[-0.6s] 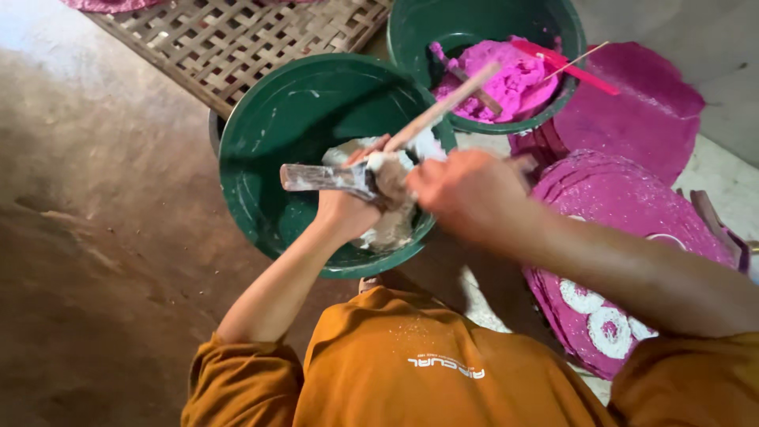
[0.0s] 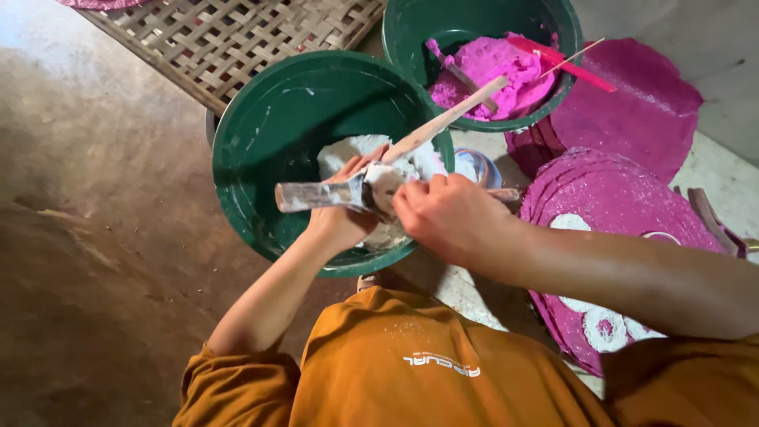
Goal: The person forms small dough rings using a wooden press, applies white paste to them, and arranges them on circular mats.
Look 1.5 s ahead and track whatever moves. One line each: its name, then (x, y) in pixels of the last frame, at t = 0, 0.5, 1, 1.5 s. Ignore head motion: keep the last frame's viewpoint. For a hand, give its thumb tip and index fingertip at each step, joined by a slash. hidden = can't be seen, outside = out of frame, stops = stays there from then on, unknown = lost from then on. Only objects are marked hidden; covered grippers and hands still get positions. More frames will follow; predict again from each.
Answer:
wooden dough press with lever: (365, 191) (344, 176) (287, 167) (309, 148)
paste-covered wooden spatula: (451, 195) (450, 154) (384, 145) (389, 170)
left hand: (390, 199)/(389, 153) (363, 179)/(358, 126) (328, 151)/(298, 117) (335, 145)/(315, 110)
right hand: (429, 209)/(417, 190) (434, 179)/(427, 171) (412, 173)/(393, 142) (406, 180)/(395, 153)

